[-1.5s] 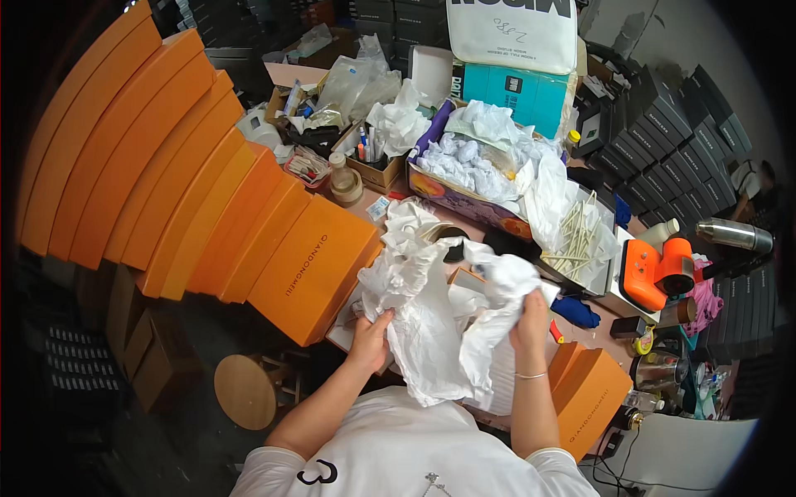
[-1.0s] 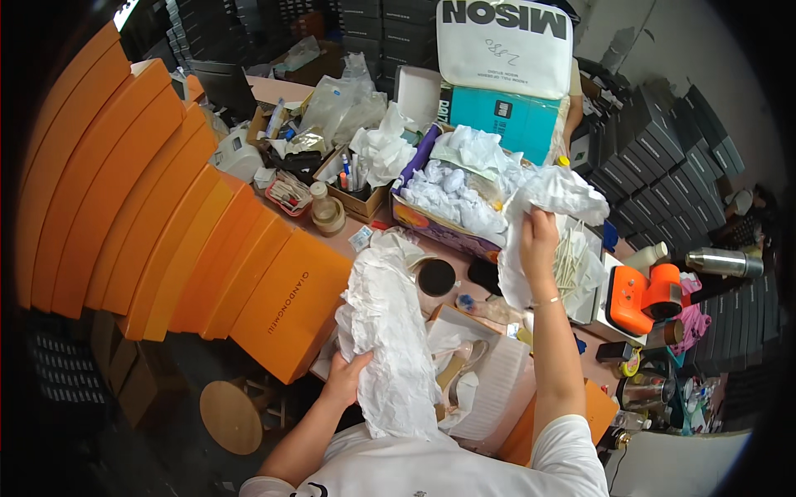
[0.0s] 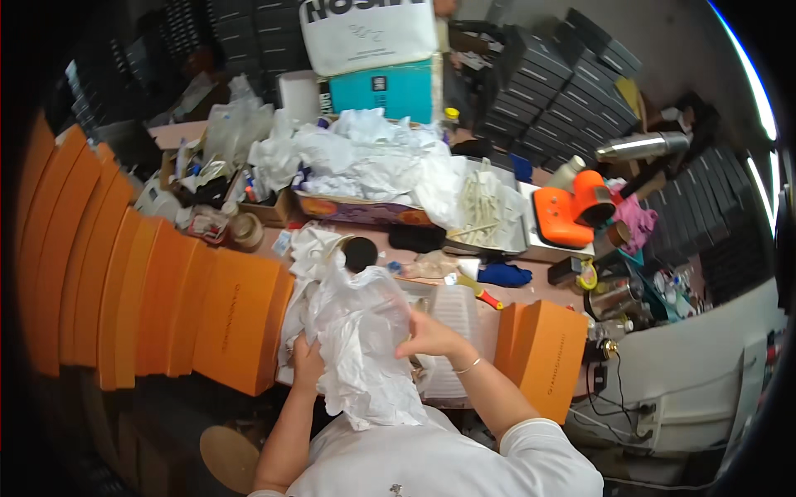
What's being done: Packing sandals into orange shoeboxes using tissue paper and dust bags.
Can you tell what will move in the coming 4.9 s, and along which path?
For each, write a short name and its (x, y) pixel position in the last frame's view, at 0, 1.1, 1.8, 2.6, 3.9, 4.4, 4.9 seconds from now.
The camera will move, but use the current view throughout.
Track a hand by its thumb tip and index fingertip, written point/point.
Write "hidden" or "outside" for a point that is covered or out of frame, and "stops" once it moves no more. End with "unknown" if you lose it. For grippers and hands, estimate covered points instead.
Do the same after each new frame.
crumpled white tissue paper: (363, 348) (382, 354) (376, 372) (365, 362) (393, 403) (415, 436) (356, 382)
beige high-heeled sandal: (405, 332) (405, 332) (405, 332) (405, 332) (405, 332) (405, 341) (373, 361)
left hand: (320, 336)/(327, 328) (378, 349)/(376, 334) (347, 346)/(370, 342) (360, 366)/(360, 341) (386, 374)/(391, 360) (407, 353)/(398, 331) (332, 347)/(379, 346)
right hand: (391, 352)/(379, 300) (394, 338)/(386, 320) (399, 370)/(372, 357) (382, 370)/(365, 340) (389, 398)/(395, 363) (416, 447)/(413, 424) (372, 390)/(358, 377)

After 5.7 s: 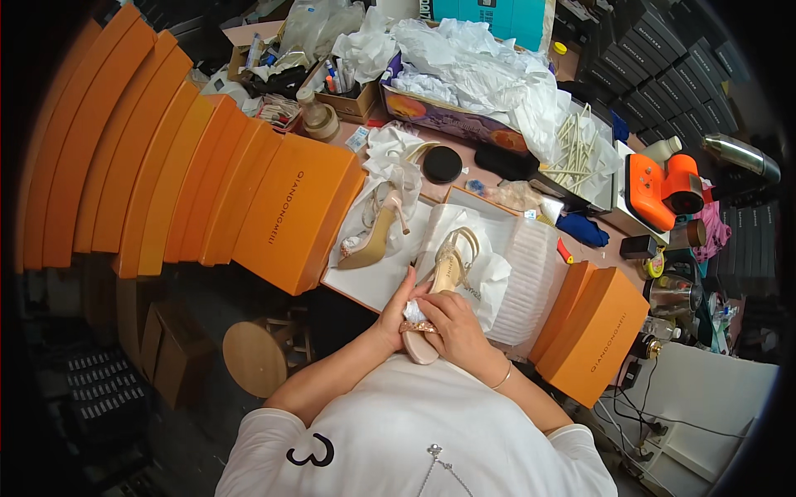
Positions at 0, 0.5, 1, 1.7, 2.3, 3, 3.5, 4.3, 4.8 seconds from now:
crumpled white tissue paper: (415, 313) (415, 343) (414, 309) hidden hidden hidden hidden hidden hidden
beige high-heeled sandal: (435, 296) (435, 300) (420, 263) (436, 257) (403, 265) (416, 253) (402, 267) (409, 284) (411, 280)
stained beige cleaning cloth: (510, 195) (510, 195) (510, 195) (510, 195) (510, 195) (499, 203) (517, 192) (453, 279) (436, 260)
left hand: (416, 270)/(449, 277) (430, 287)/(445, 290) (414, 261)/(423, 253) (415, 251)/(430, 251) (379, 245)/(410, 237) (403, 251)/(423, 244) (399, 269)/(417, 256) (416, 286)/(433, 276) (405, 269)/(428, 265)
right hand: (424, 334)/(421, 307) (407, 360)/(417, 329) (405, 344)/(418, 299) (475, 262)/(452, 261) (480, 243)/(475, 234) (520, 206)/(539, 204) (520, 191)/(526, 187) (456, 262)/(451, 253) (431, 267)/(435, 240)

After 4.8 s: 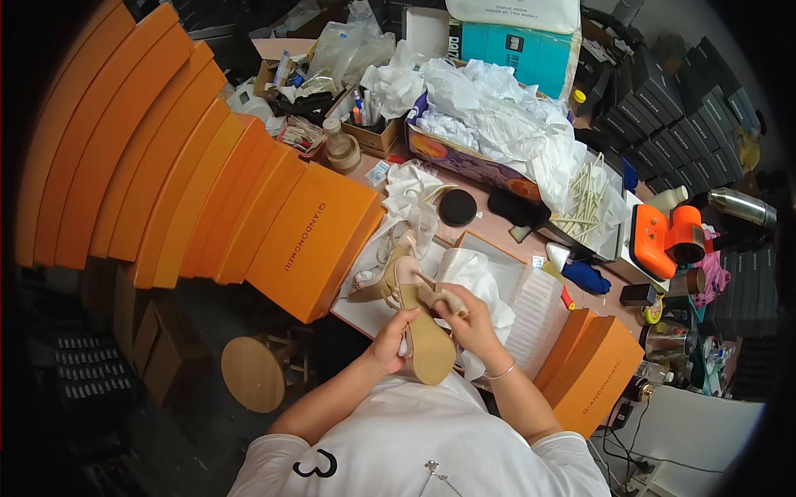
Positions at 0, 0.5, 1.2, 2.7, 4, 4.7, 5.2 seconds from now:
beige high-heeled sandal: (420, 321) (418, 334) (313, 243) (333, 247) (409, 342) (398, 344) (398, 343)
stained beige cleaning cloth: (445, 302) (432, 351) (356, 130) (338, 140) (407, 386) (413, 347) (395, 339)
left hand: (415, 309)/(436, 306) (406, 308)/(433, 310) (311, 258)/(316, 224) (319, 252)/(347, 226) (395, 314)/(419, 319) (384, 310)/(413, 317) (387, 311)/(415, 319)
right hand: (441, 310)/(447, 284) (435, 361)/(425, 332) (360, 138)/(341, 114) (351, 143)/(339, 118) (415, 381)/(401, 373) (416, 363)/(409, 352) (409, 363)/(401, 354)

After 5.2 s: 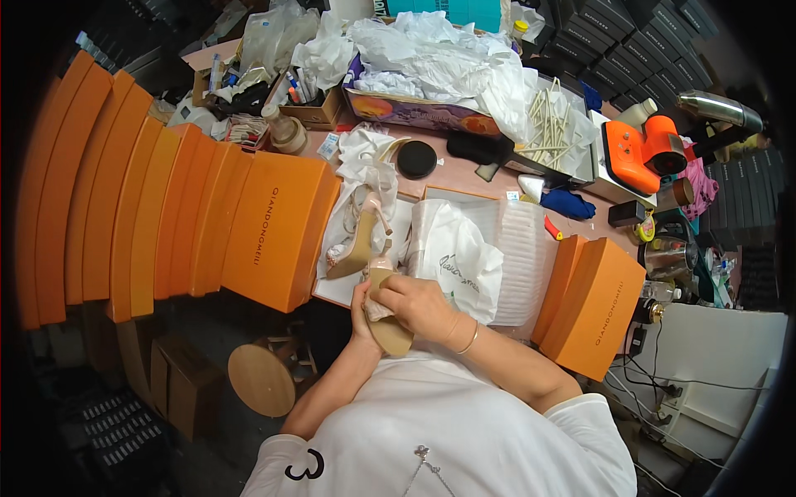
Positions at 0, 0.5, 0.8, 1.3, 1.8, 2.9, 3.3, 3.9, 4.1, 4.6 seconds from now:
beige high-heeled sandal: (384, 311) (383, 314) (386, 312) (391, 301) (421, 299) (382, 273) (388, 279) (409, 274) (431, 248) (462, 252)
stained beige cleaning cloth: (377, 307) (365, 302) (378, 296) (398, 300) (419, 290) (394, 337) (376, 275) (415, 283) (497, 268) (453, 257)
left hand: (365, 281)/(396, 282) (364, 280)/(394, 278) (361, 281)/(393, 278) (360, 275)/(397, 270) (379, 291)/(421, 293) (356, 245)/(399, 245) (356, 244)/(397, 242) (375, 251)/(412, 249) (426, 261)/(425, 252) (364, 243)/(359, 245)
right hand: (397, 329)/(386, 321) (388, 330)/(382, 323) (393, 318)/(383, 308) (408, 320)/(397, 309) (421, 298)/(406, 276) (402, 333)/(384, 319) (395, 334)/(377, 323) (428, 293)/(417, 275) (490, 277)/(487, 260) (446, 257)/(440, 243)

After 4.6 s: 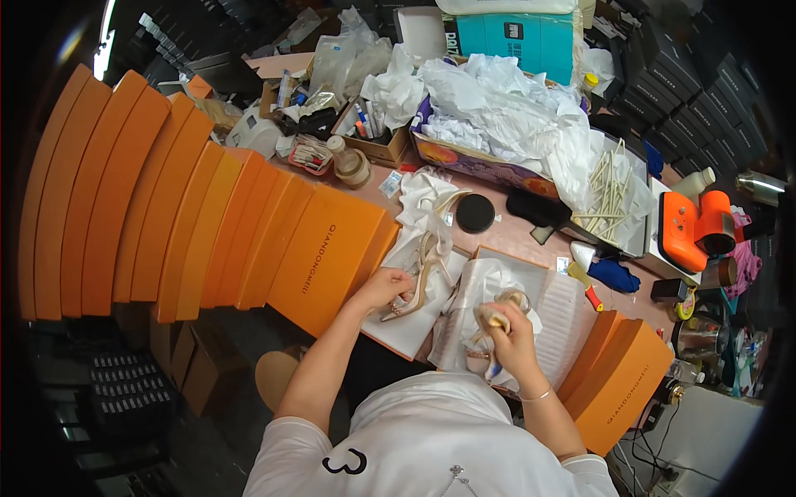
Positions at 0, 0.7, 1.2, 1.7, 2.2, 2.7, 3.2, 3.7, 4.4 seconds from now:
beige high-heeled sandal: (417, 283) (414, 337) (416, 356) (413, 349) (416, 344) (416, 341) (412, 343) (416, 341) (273, 245)
stained beige cleaning cloth: (493, 322) (484, 322) (427, 381) (408, 366) (425, 338) (423, 333) (427, 332) (459, 293) (405, 192)
left hand: (413, 286)/(408, 287) (417, 304)/(430, 310) (424, 311)/(448, 308) (412, 308)/(432, 308) (412, 297)/(434, 297) (411, 295)/(436, 294) (410, 293)/(438, 291) (413, 296)/(435, 289) (312, 239)/(332, 221)
right hand: (486, 320)/(484, 306) (473, 324)/(471, 313) (443, 371)/(433, 360) (415, 374)/(406, 364) (435, 353)/(425, 342) (433, 351)/(424, 340) (431, 358)/(424, 350) (454, 304)/(451, 299) (403, 197)/(392, 184)

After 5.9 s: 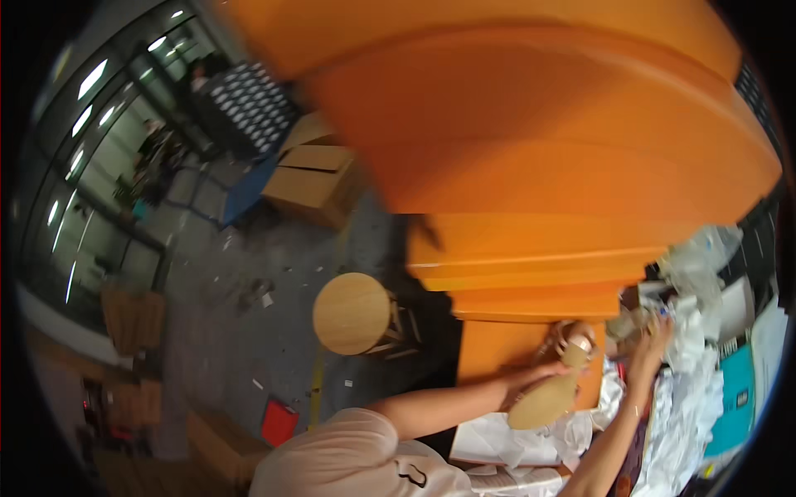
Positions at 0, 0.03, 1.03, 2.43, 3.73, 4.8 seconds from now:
beige high-heeled sandal: (556, 384) (554, 382) (520, 449) (505, 476) (504, 488) outside
stained beige cleaning cloth: (653, 321) (656, 323) (466, 480) (519, 489) outside outside
left hand: (572, 368)/(590, 375) (572, 366)/(590, 374) (541, 436)/(547, 440) (522, 461)/(525, 476) (511, 476)/(540, 435) (534, 446)/(561, 430)
right hand: (638, 332)/(650, 312) (643, 342)/(656, 324) (475, 493)/(481, 484) outside/(506, 495) outside/(512, 492) outside

